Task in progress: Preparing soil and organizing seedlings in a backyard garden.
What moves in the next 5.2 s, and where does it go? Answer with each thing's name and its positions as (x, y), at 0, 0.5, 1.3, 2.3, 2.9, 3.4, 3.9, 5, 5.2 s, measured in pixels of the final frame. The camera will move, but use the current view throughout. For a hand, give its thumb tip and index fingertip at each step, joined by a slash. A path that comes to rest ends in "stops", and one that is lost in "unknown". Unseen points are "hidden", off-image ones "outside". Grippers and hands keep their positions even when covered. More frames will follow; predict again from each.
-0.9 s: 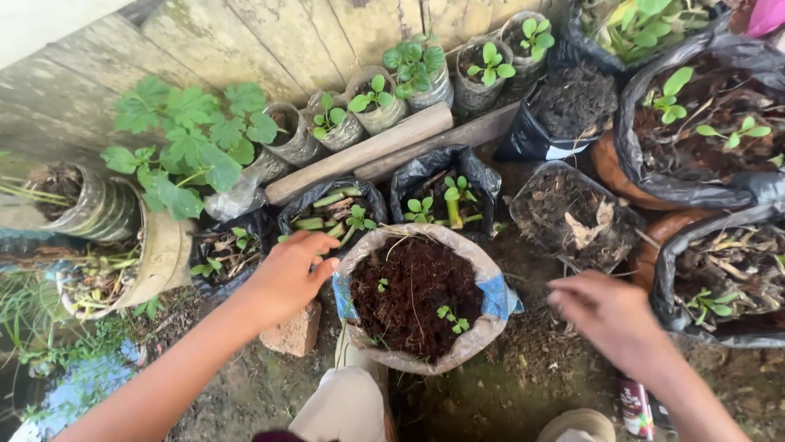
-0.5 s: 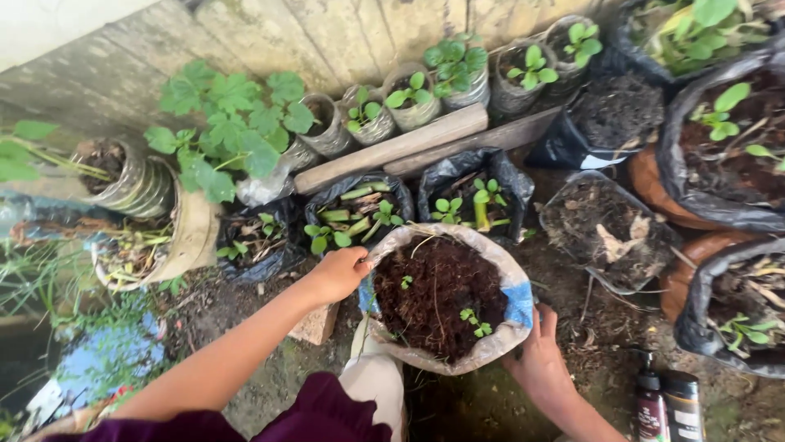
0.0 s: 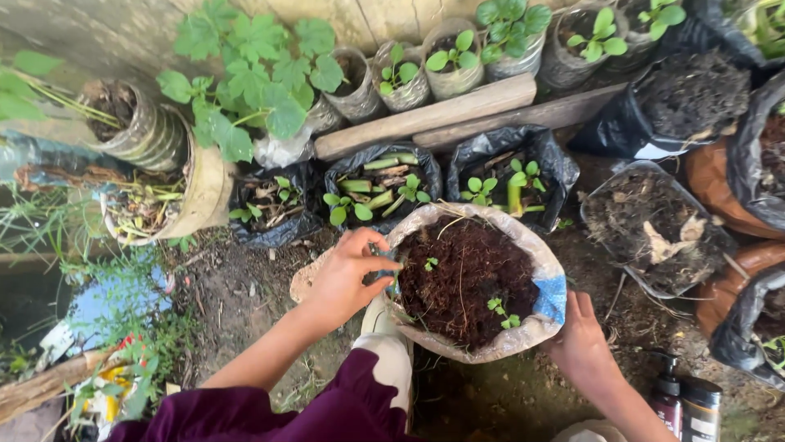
white and blue sack of soil with seedlings: (472, 282) (465, 281) (474, 295) (474, 299) (460, 294) (453, 296) (466, 298) (478, 293) (476, 293)
left hand: (391, 285)/(397, 269) (371, 250)/(372, 254) (392, 285)/(399, 274) (401, 281)/(402, 269) (396, 282)/(386, 252) (387, 284)/(385, 251) (437, 249)/(441, 217) (405, 266)/(415, 252) (403, 267)/(413, 251)
right hand: (545, 341)/(561, 284) (553, 332)/(567, 280) (561, 355)/(581, 308) (444, 287)/(411, 279) (414, 287)/(409, 281) (435, 245)/(407, 251) (497, 242)/(508, 238) (541, 318)/(541, 304) (553, 313)/(550, 285)

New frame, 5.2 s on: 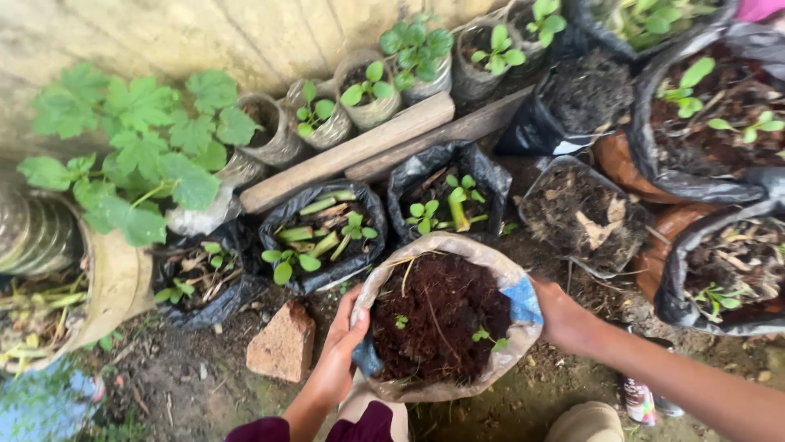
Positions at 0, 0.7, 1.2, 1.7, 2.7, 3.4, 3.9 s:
left hand: (364, 308)/(372, 286) (312, 293)/(336, 279) (337, 276)/(347, 260) (332, 282)/(337, 264) (332, 283)/(342, 269) (346, 285)/(356, 270) (355, 285)/(348, 290)
right hand: (519, 313)/(511, 287) (607, 326)/(599, 301) (594, 266)/(571, 235) (603, 265)/(560, 234) (596, 245)/(608, 218) (614, 246)/(611, 246) (739, 229)/(739, 221)

